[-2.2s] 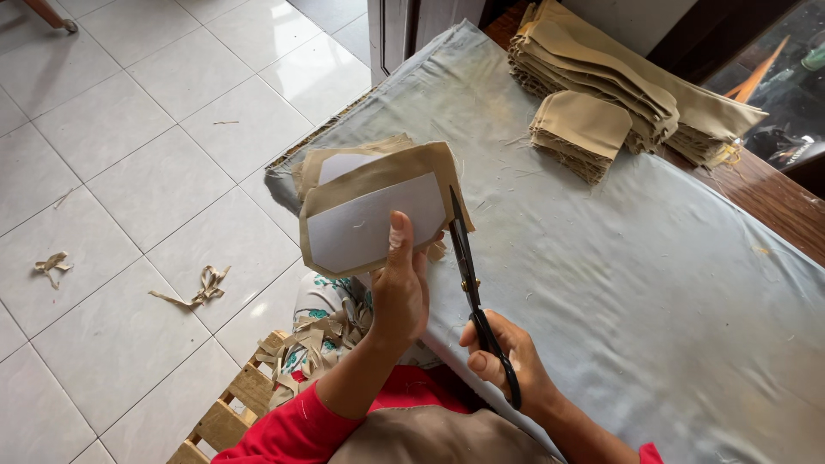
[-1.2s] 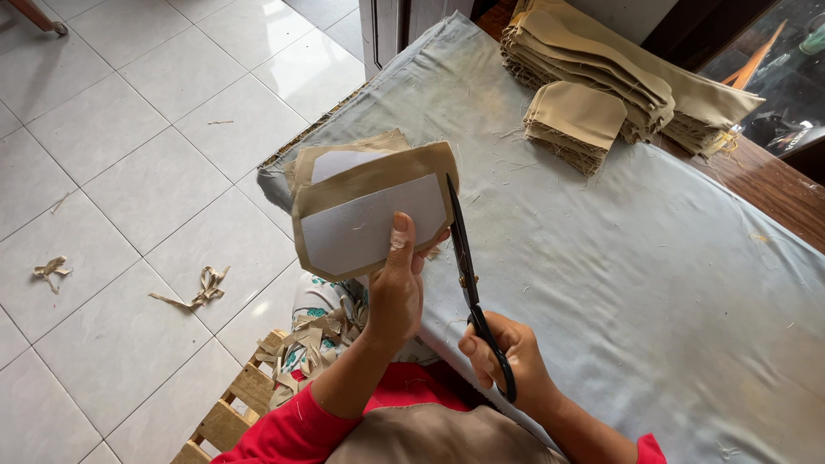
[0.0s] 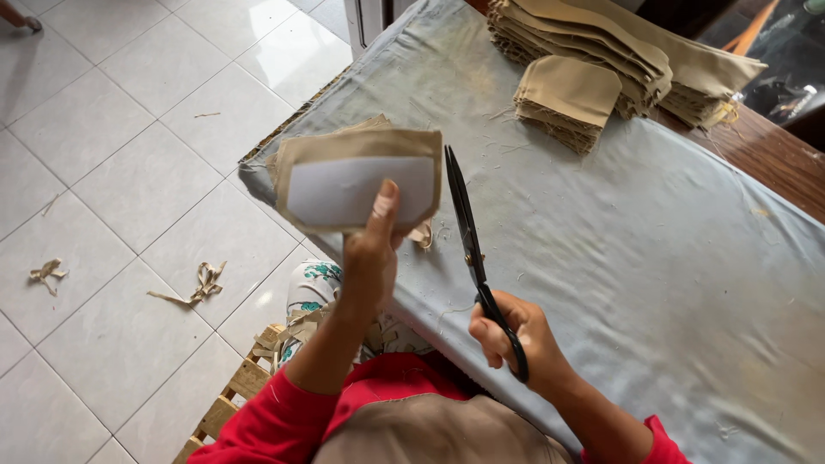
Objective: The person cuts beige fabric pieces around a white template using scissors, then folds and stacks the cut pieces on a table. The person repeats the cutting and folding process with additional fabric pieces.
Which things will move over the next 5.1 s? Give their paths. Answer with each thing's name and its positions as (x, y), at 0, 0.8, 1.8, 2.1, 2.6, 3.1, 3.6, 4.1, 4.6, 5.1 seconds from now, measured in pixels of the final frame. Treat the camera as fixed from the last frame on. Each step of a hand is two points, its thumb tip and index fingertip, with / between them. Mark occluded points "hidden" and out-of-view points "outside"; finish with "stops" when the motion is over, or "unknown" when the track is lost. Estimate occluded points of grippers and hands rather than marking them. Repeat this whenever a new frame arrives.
black tailor's scissors: (476, 262) (470, 281) (462, 286) (462, 286) (462, 284) (539, 226) (538, 211) (453, 298) stops
beige fabric flap with white template: (360, 180) (345, 162) (351, 168) (349, 168) (351, 166) (437, 221) (468, 264) (334, 172) stops
left hand: (391, 192)/(380, 168) (369, 162)/(387, 153) (367, 163)/(409, 154) (364, 164)/(406, 152) (369, 162)/(410, 153) (454, 231)/(459, 214) (433, 287)/(444, 279) (336, 205)/(362, 190) (346, 202)/(372, 187) (343, 202)/(369, 185)
right hand: (471, 327)/(479, 336) (477, 340)/(494, 351) (469, 349)/(484, 357) (468, 345)/(484, 356) (469, 342)/(488, 359) (517, 288)/(503, 279) (519, 268)/(531, 279) (465, 359)/(464, 358) (460, 354)/(468, 359) (459, 350)/(471, 361)

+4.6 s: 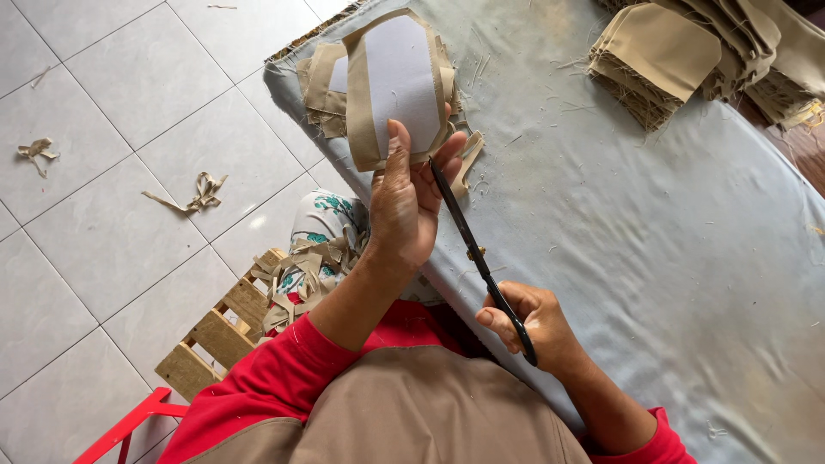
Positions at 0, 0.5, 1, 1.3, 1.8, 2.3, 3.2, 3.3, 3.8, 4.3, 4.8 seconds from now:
black tailor's scissors: (477, 254) (477, 254) (490, 246) (489, 245) (536, 221) (634, 213) (644, 228) stops
beige fabric flap with white template: (396, 89) (397, 83) (404, 86) (406, 86) (412, 81) (480, 154) (452, 175) (457, 178) (453, 178) (444, 197) (460, 206)
left hand: (396, 125)/(426, 113) (394, 123)/(425, 110) (396, 122)/(418, 112) (401, 119)/(420, 109) (407, 119)/(418, 109) (480, 197)/(450, 143) (464, 177)/(444, 197) (453, 172)/(443, 198) (426, 197)/(431, 203) (442, 185)/(441, 178) (466, 191)/(465, 189)
right hand: (480, 314)/(487, 321) (480, 310)/(489, 323) (489, 308)/(497, 313) (489, 304)/(499, 314) (527, 280)/(531, 284) (634, 228)/(638, 212) (456, 219)/(476, 188) (446, 221)/(472, 193) (468, 203)/(475, 215) (492, 187)/(507, 163) (484, 191)/(489, 175)

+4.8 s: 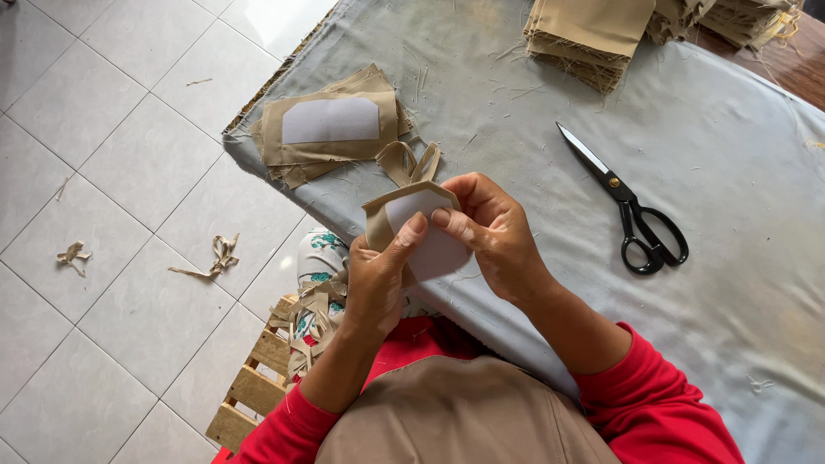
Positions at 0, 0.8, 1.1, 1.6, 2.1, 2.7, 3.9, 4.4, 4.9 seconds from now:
beige fabric flap with white template: (418, 231) (422, 241) (428, 248) (422, 251) (439, 242) (405, 222) (400, 202) (409, 207) (413, 212)
left hand: (419, 215)/(421, 212) (435, 226)/(430, 219) (425, 225)/(432, 214) (421, 221)/(424, 223) (438, 243)/(429, 244) (398, 211)/(373, 213) (419, 217)/(399, 201) (454, 235)/(434, 215) (385, 215)/(390, 217)
right hand: (432, 213)/(437, 194) (448, 200)/(448, 194) (440, 212)/(445, 204) (440, 224)/(432, 217) (450, 200)/(445, 213) (428, 262)/(415, 228) (430, 265)/(459, 259) (450, 224)/(457, 236) (440, 254)/(446, 205)

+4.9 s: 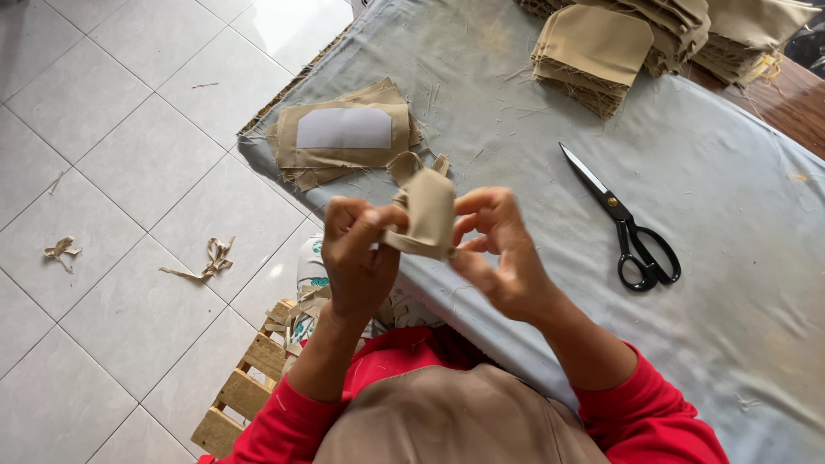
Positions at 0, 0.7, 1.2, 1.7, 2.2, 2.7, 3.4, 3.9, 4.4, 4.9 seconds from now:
beige fabric flap with white template: (424, 215) (390, 223) (378, 230) (394, 212) (400, 231) (425, 227) (430, 250) (426, 209) (437, 245) (463, 256)
left hand: (396, 217)/(402, 219) (438, 242)/(432, 241) (394, 236)/(403, 227) (428, 237)/(419, 226) (426, 227)/(421, 243) (432, 230)/(428, 235) (432, 258)/(404, 254) (416, 241)/(415, 248) (416, 240)/(418, 233) (456, 271)/(456, 265)
right hand: (449, 256)/(456, 211) (431, 250)/(445, 246) (420, 259)/(431, 272) (423, 261)/(433, 267) (432, 269)/(437, 282) (435, 270)/(466, 218) (449, 249)/(453, 239) (425, 253)/(433, 238) (449, 240)/(452, 222) (457, 235)/(473, 234)

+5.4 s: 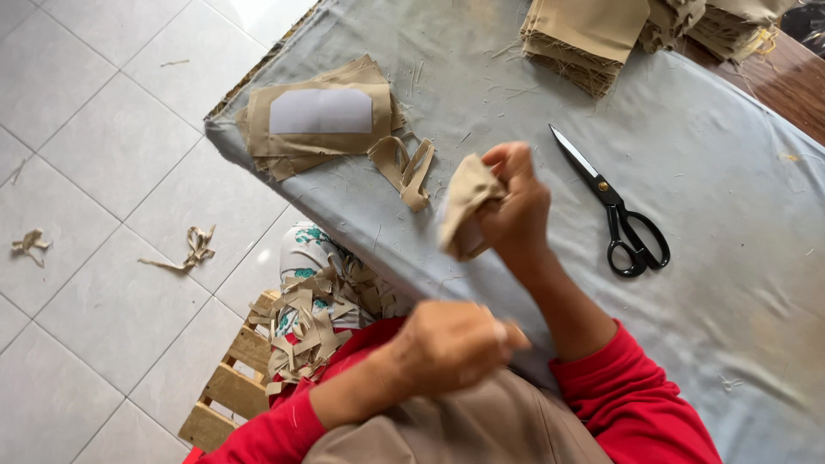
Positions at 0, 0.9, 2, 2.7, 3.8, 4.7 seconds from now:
beige fabric flap with white template: (469, 205) (451, 205) (490, 140) (521, 134) (493, 128) (502, 132)
left hand: (509, 346)/(517, 341) (464, 151)/(445, 150) (481, 101)/(465, 86) (486, 124)/(476, 99) (510, 116)/(497, 154) (490, 120)/(491, 147)
right hand: (477, 179)/(489, 169) (507, 162)/(512, 114) (546, 133)/(538, 123) (557, 126)/(560, 124) (488, 147)/(512, 130) (530, 123)/(531, 115)

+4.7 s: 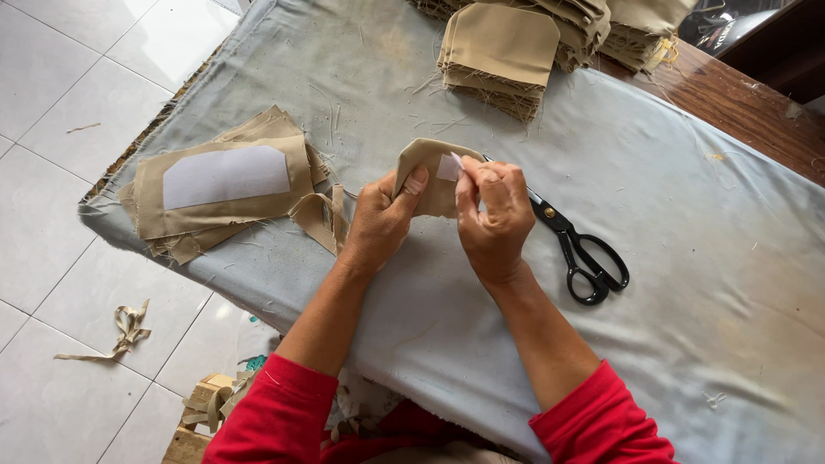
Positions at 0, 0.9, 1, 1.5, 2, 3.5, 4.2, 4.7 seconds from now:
beige fabric flap with white template: (438, 178) (455, 172) (445, 191) (466, 168) (461, 152) (508, 33) stops
beige fabric offcut strip: (320, 218) (320, 218) (320, 218) (320, 218) (320, 218) (320, 218) (320, 218) (332, 287)
left hand: (422, 169)/(429, 196) (416, 173)/(429, 130) (417, 167)/(390, 121) (423, 177)/(427, 166) (401, 185)/(398, 155) (366, 148)/(380, 146) (401, 197)/(396, 205) (419, 212)/(432, 207)
right hand: (464, 168)/(463, 160) (477, 163)/(468, 157) (468, 179)/(458, 175) (515, 140)/(508, 144) (512, 141)/(503, 147) (565, 19)/(600, 12) (298, 136)/(302, 146) (309, 275)/(301, 276)

